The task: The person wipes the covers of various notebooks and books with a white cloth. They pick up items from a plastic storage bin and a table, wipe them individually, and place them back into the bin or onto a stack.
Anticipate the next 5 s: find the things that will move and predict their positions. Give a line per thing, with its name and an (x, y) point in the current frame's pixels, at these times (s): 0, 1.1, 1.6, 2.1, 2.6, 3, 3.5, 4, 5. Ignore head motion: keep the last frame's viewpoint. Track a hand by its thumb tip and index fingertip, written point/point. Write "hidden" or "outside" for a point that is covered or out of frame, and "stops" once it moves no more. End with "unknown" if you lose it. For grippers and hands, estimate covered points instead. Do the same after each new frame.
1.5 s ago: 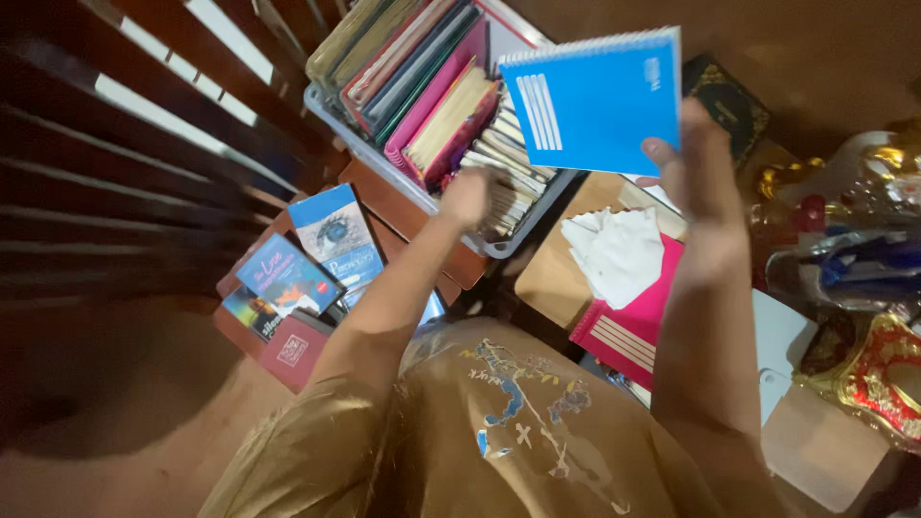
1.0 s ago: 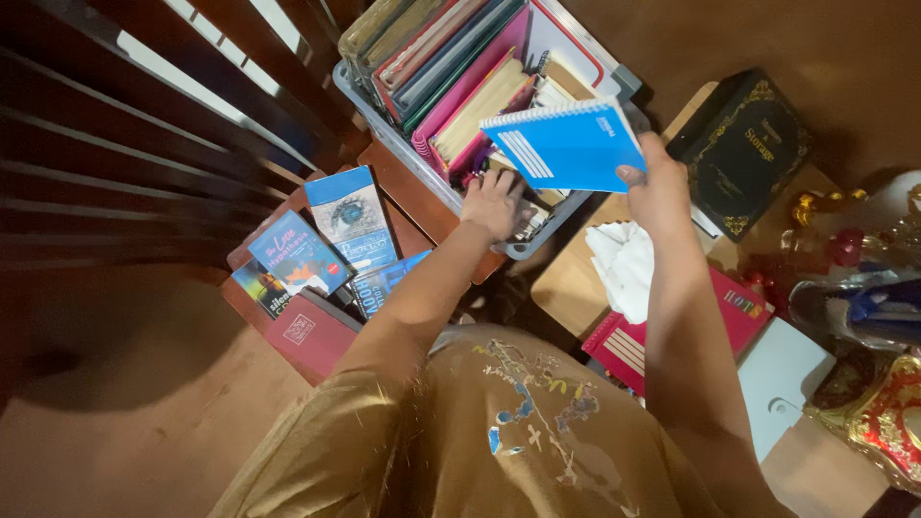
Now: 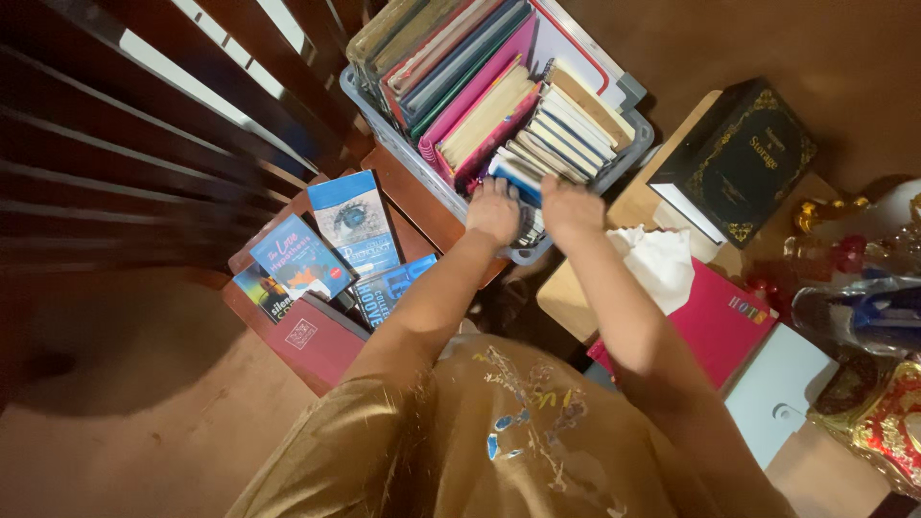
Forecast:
notebook with yellow slogan cover: hidden hidden hidden (504, 186) (504, 189) (499, 194) (496, 197) (517, 186) (497, 245)
left hand: (518, 209)/(507, 198) (508, 192)/(508, 159) (498, 172)/(465, 166) (465, 168)/(479, 170) (466, 168)/(482, 171) (465, 163)/(482, 167) (462, 166)/(479, 171) (472, 159)/(491, 167) (618, 245)/(618, 229)
right hand: (554, 198)/(555, 189) (540, 180)/(538, 185) (545, 172)/(541, 163) (551, 202)/(574, 157) (567, 179)/(579, 146) (566, 173)/(580, 144) (563, 172)/(574, 145) (567, 179)/(584, 153) (652, 296)/(666, 264)

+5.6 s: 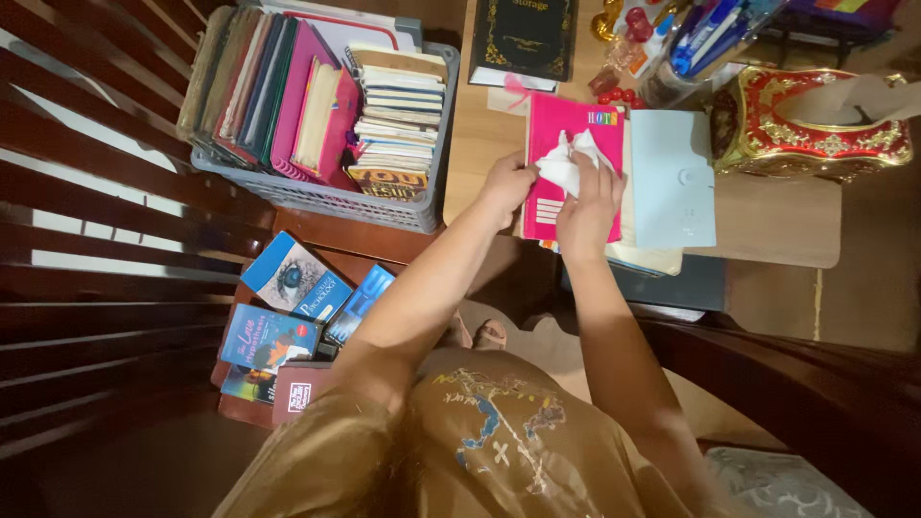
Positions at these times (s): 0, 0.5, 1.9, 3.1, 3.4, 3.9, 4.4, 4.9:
white cloth: (570, 161) (512, 117) (460, 100) (548, 68) (523, 105) (532, 129) (508, 153) (488, 175)
pink HOTS notebook: (573, 170) (486, 150) (463, 163) (512, 143) (459, 67) (469, 72) (512, 96) (471, 120)
left hand: (537, 167)/(547, 161) (451, 153)/(459, 127) (446, 149)/(443, 112) (499, 122)/(515, 85) (408, 68)/(419, 45) (395, 59)/(437, 47) (415, 65)/(468, 63) (469, 98)/(480, 60)
right hand: (572, 194)/(575, 151) (503, 162)/(507, 110) (478, 135)/(477, 80) (532, 86)/(545, 54) (505, 123)/(532, 91) (521, 124)/(529, 89) (516, 126)/(496, 113) (468, 154)/(467, 129)

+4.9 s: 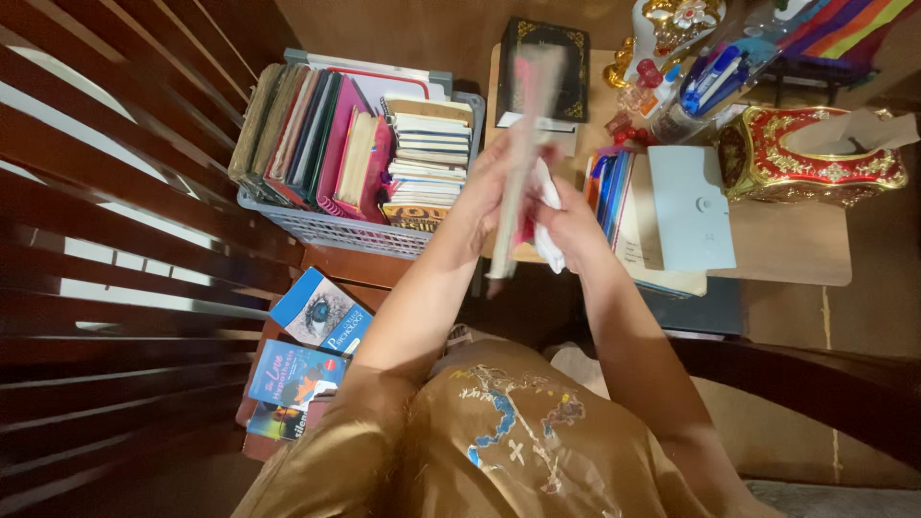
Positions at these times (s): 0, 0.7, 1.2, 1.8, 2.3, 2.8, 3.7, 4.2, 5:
white cloth: (547, 213) (562, 98) (498, 170) (618, 106) (514, 152) (506, 150) (520, 128) (497, 138) (465, 148)
pink HOTS notebook: (521, 161) (550, 179) (503, 86) (463, 85) (412, 166) (397, 167) (399, 147) (381, 167) (366, 256)
notebook with yellow slogan cover: (416, 216) (416, 216) (416, 216) (416, 216) (416, 216) (416, 216) (400, 232) (355, 222) (284, 190)
left hand: (532, 143)/(539, 108) (525, 143)/(531, 109) (455, 104)/(452, 84) (423, 94)/(412, 66) (413, 150)/(417, 137) (390, 190)/(399, 185) (457, 231)/(455, 227) (422, 205)/(424, 193) (368, 151)/(365, 142)
right hand: (525, 193)/(523, 170) (565, 127)/(571, 75) (527, 178)/(506, 154) (596, 118)/(608, 92) (505, 161)/(509, 148) (498, 151)/(498, 125) (511, 126)/(517, 113) (486, 137)/(490, 115) (450, 150)/(451, 138)

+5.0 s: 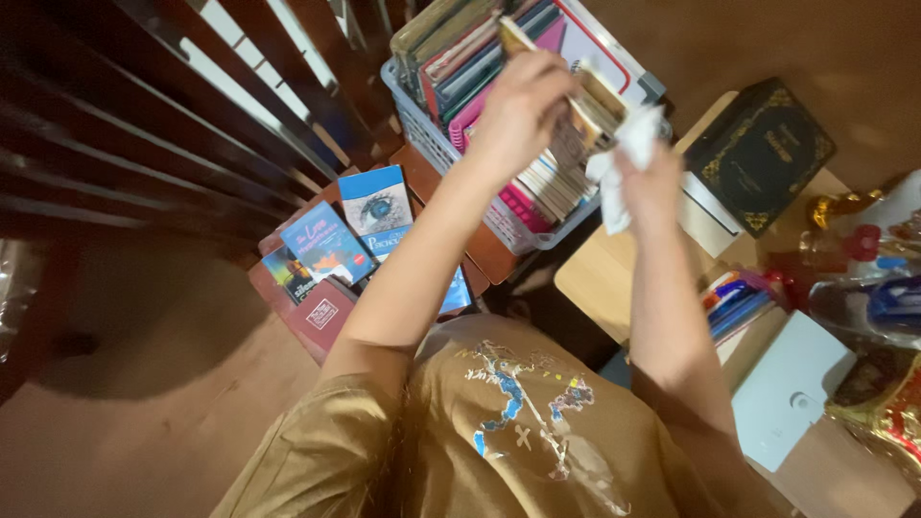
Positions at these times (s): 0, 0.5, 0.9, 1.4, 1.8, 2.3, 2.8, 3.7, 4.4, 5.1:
white cloth: (625, 158) (687, 162) (690, 176) (672, 186) (634, 176) (571, 177) (602, 164) (611, 166) (659, 201) (705, 295)
notebook with yellow slogan cover: (564, 94) (618, 119) (607, 122) (592, 139) (570, 137) (543, 139) (569, 147) hidden hidden hidden
left hand: (568, 101)/(578, 91) (568, 161)/(585, 140) (559, 201)/(567, 186) (551, 202)/(561, 178) (551, 197)/(556, 178) (545, 198)/(551, 181) (554, 190)/(561, 157) (544, 180)/(502, 181) (568, 179)/(542, 163) (676, 270)/(698, 256)
right hand: (612, 151)/(619, 141) (674, 152)/(684, 144) (678, 170)/(684, 158) (670, 179)/(671, 170) (645, 186)/(643, 168) (592, 189)/(593, 174) (607, 183)/(615, 149) (612, 181)/(627, 151) (654, 199)/(679, 180) (699, 289)/(720, 281)

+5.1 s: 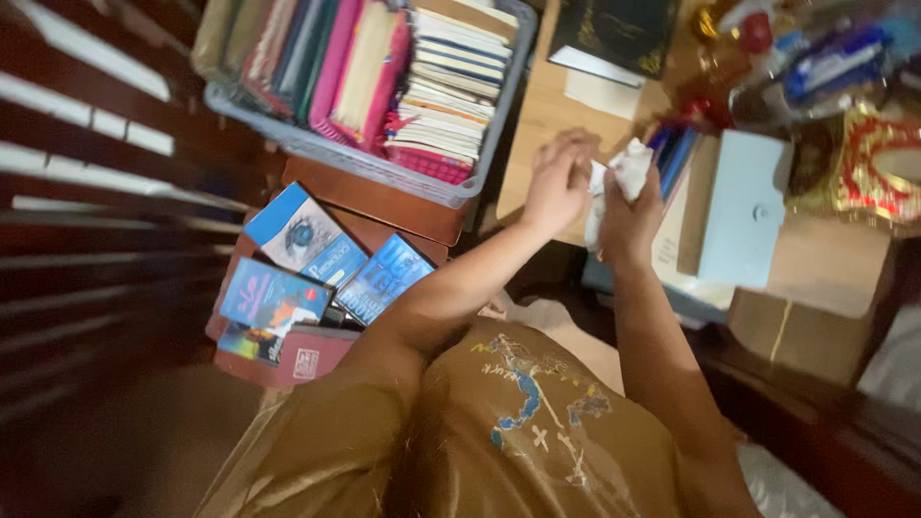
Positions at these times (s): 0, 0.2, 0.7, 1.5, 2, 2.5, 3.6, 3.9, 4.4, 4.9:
white cloth: (619, 177) (635, 188) (668, 246) (577, 217) (567, 189) (592, 190) (717, 70) (646, 52) (597, 157) (698, 82)
pale blue notebook with clasp: (743, 209) (743, 209) (725, 213) (633, 165) (611, 148) (609, 64) (584, 173) (597, 165) (562, 57) (583, 68)
cream paper booklet: (685, 223) (685, 223) (668, 213) (571, 183) (595, 154) stops
stack of colorful thin notebooks: (662, 180) (662, 180) (642, 208) (565, 182) (468, 216) stops
left hand: (581, 166)/(593, 143) (576, 184)/(579, 171) (645, 227)/(610, 147) (558, 178)/(549, 135) (576, 144)/(562, 147) (592, 51)/(589, 44) (578, 163)/(599, 124) (572, 131)/(580, 121) (558, 115)/(526, 75) (536, 90)/(535, 72)
right hand: (609, 174)/(626, 156) (629, 180)/(663, 162) (653, 260)/(724, 246) (567, 226)/(605, 205) (579, 214)/(590, 208) (584, 212)/(602, 190) (745, 98)/(753, 70) (633, 120)/(616, 95) (580, 145)/(606, 113) (636, 122)/(689, 81)

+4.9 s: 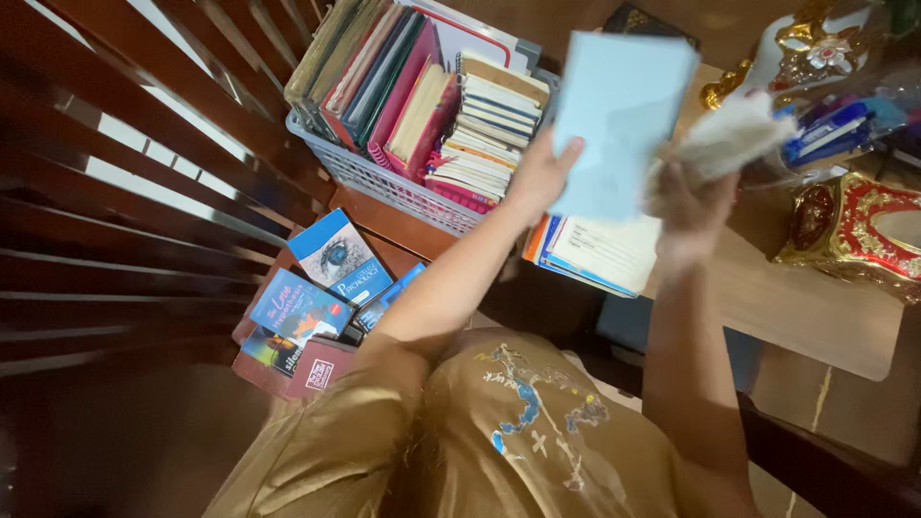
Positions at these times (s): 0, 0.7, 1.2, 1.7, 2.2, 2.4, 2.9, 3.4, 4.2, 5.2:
white cloth: (731, 138) (703, 110) (520, 152) (544, 151) (506, 162) (483, 179) (528, 147) (578, 126) (626, 149) (611, 193)
pale blue notebook with clasp: (622, 124) (575, 136) (478, 167) (471, 180) (464, 192) (457, 197) (468, 203) (473, 214) (442, 195) (442, 195)
cream paper booklet: (604, 242) (604, 242) (604, 242) (604, 242) (604, 242) (604, 242) (604, 242) (604, 242) (604, 242) (650, 190)
left hand: (581, 141)/(579, 126) (541, 123)/(541, 103) (461, 152)/(467, 121) (449, 156)/(462, 141) (443, 158)/(464, 151) (435, 171)/(454, 163) (451, 193)/(450, 176) (464, 193)/(475, 185) (540, 164)/(540, 161) (592, 199)/(584, 178)
right hand: (674, 170)/(722, 137) (648, 153)/(650, 155) (507, 171)/(516, 150) (527, 176)/(537, 154) (502, 187)/(508, 168) (486, 200)/(492, 177) (512, 170)/(520, 154) (554, 145)/(562, 127) (598, 175)/(644, 139) (600, 228)/(615, 206)

